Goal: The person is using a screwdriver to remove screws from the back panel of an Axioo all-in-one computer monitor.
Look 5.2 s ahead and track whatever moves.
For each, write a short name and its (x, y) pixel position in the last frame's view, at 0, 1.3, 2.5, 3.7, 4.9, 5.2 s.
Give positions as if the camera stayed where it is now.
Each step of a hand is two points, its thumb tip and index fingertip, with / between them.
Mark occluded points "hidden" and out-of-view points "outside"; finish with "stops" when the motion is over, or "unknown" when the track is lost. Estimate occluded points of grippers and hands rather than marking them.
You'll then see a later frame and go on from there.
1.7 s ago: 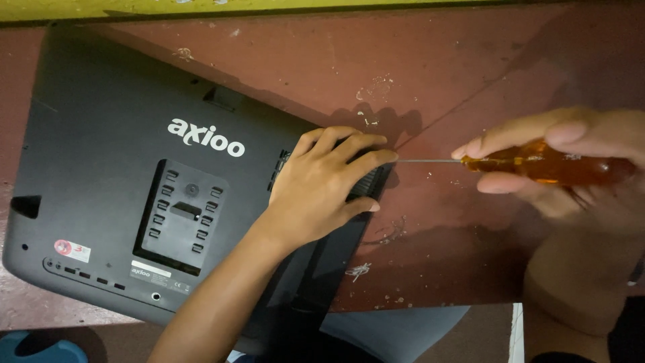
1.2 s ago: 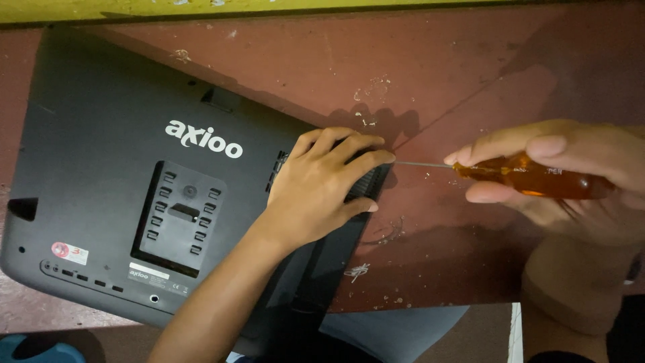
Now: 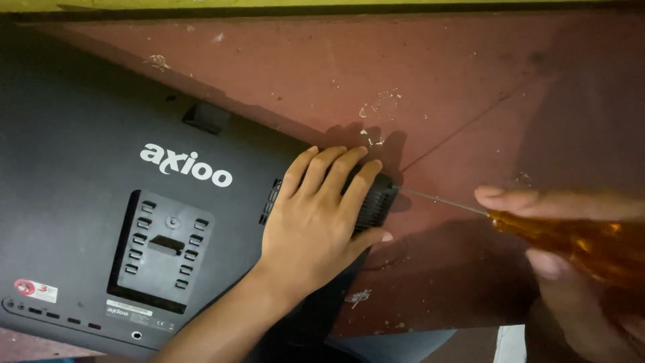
orange-handled screwdriver: hidden (527, 267) (521, 262) (511, 289) (513, 256) (494, 256)
left hand: (387, 234)/(372, 165) (385, 241)/(373, 175) (384, 237)/(372, 172) (386, 236)/(374, 172) (387, 234)/(368, 138) (387, 234)/(369, 139)

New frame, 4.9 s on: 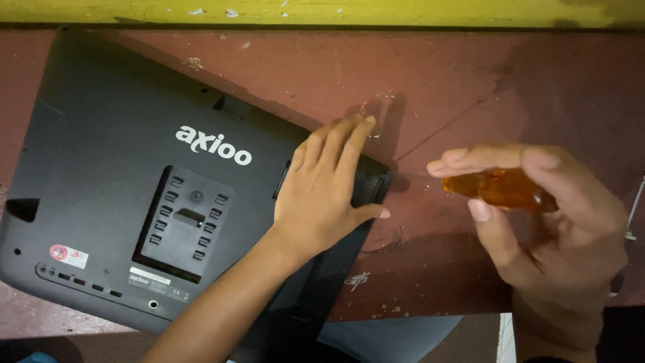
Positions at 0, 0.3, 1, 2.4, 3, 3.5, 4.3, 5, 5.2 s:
orange-handled screwdriver: (480, 186) (472, 206) (474, 203) (470, 194) (459, 204) (469, 195) (480, 193) (476, 180) (478, 185)
left hand: (385, 215)/(369, 124) (384, 215)/(370, 124) (381, 212)/(374, 139) (381, 209)/(377, 145) stops
right hand: (477, 194)/(519, 140) (440, 220)/(457, 205) (427, 200)/(484, 197) (436, 209)/(485, 188) (425, 220)/(460, 196) (445, 200)/(481, 180) (445, 188)/(481, 165) (436, 191)/(489, 156) (469, 186)/(501, 149)

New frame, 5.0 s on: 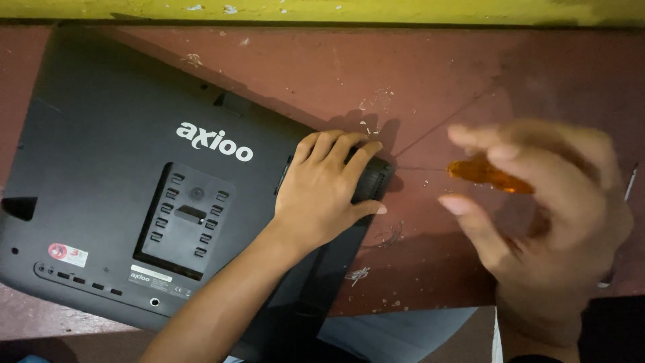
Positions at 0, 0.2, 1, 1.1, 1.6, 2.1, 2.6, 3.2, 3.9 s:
orange-handled screwdriver: (480, 172) (482, 178) (481, 193) (478, 192) (478, 194) (481, 197) (487, 204) (497, 201) (489, 190)
right hand: (440, 184)/(493, 149) (472, 179)/(505, 141) (460, 200)/(469, 182) (480, 220)/(456, 171) (449, 202)/(455, 172) (460, 203)/(461, 174) (451, 211)/(444, 194) (464, 209)/(474, 186) (460, 193)/(444, 185)

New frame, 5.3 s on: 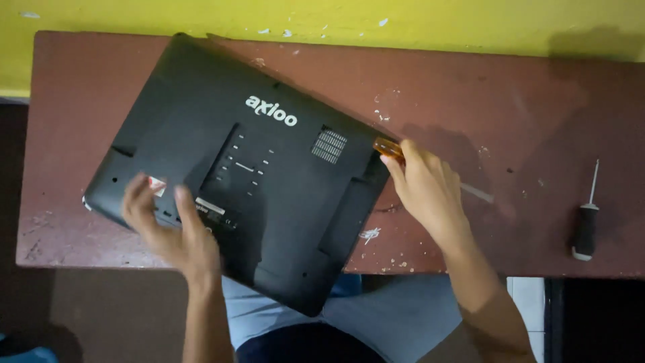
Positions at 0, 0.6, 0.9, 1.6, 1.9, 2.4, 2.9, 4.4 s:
black Axioo all-in-one computer: (244, 168) (246, 163) (244, 168) (241, 177) (242, 179) (237, 177) (270, 176) (296, 187)
orange-handled screwdriver: (400, 155) (355, 142) (353, 140) (353, 144) (368, 131) (333, 127) (367, 165) (477, 234)
left hand: (180, 189)/(169, 184) (255, 259)/(205, 238) (251, 257)/(200, 240) (247, 247)/(192, 242) (249, 245)/(192, 243) (245, 245)/(189, 241) (243, 239)/(197, 204) (329, 178)/(330, 164)
right hand: (387, 159)/(403, 161) (325, 158)/(362, 132) (321, 166)/(361, 139) (332, 180)/(367, 148) (352, 162)/(374, 137) (321, 149)/(340, 131) (350, 199)/(357, 148) (460, 233)/(466, 231)

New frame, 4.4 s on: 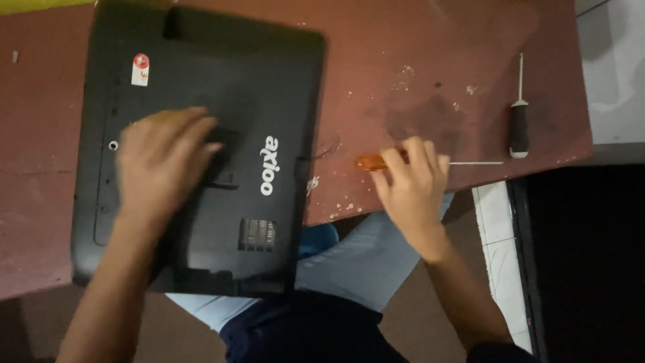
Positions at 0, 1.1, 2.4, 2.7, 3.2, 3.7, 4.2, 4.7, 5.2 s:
orange-handled screwdriver: (395, 161) (405, 179) (406, 179) (408, 187) (408, 194) (496, 184) (392, 23) (379, 52) (373, 55)
left hand: (217, 138)/(210, 122) (443, 85)/(442, 85) (444, 82)/(436, 77) (444, 75)/(437, 73) (241, 159)/(234, 152) (200, 195)/(209, 198) (233, 93)/(219, 84) (242, 93)/(225, 85) (241, 95)/(222, 89)
right hand: (380, 165)/(383, 161) (383, 166)/(399, 176) (387, 165)/(401, 175) (390, 173)/(401, 179) (386, 190)/(396, 186) (500, 199)/(517, 182) (397, 22)/(405, 5) (379, 50)/(388, 35) (371, 56)/(381, 42)

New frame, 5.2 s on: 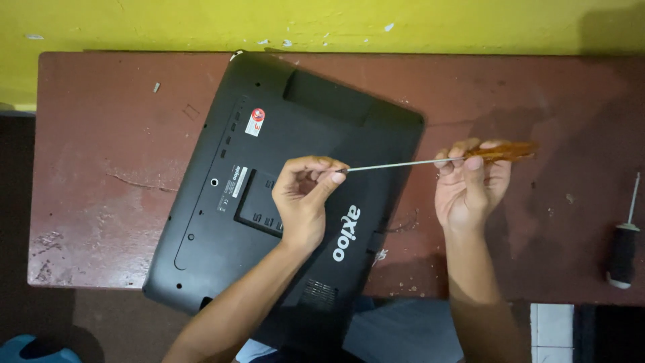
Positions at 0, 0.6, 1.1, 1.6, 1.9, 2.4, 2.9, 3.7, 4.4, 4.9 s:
orange-handled screwdriver: (476, 155) (473, 162) (470, 161) (472, 164) (472, 168) (474, 169) (481, 166) (541, 182) (505, 204) (492, 205)
small black screw: (343, 170) (340, 171) (338, 169) (338, 171) (334, 168) (335, 168) (345, 170) (389, 209) hidden hidden
left hand: (341, 173)/(325, 164) (338, 173)/(324, 163) (339, 175)/(323, 166) (339, 178)/(329, 169) (337, 175)/(327, 169) (339, 177)/(326, 165) (318, 175)/(311, 147) (341, 194)/(378, 182) (362, 216)/(401, 215) (364, 214)/(400, 217)
right hand: (474, 157)/(487, 145) (474, 161)/(486, 150) (470, 163)/(481, 153) (470, 165)/(483, 156) (471, 171)/(486, 161) (470, 173)/(488, 162) (483, 167)/(499, 154) (542, 189)/(586, 135) (496, 215)/(552, 149) (475, 215)/(518, 157)

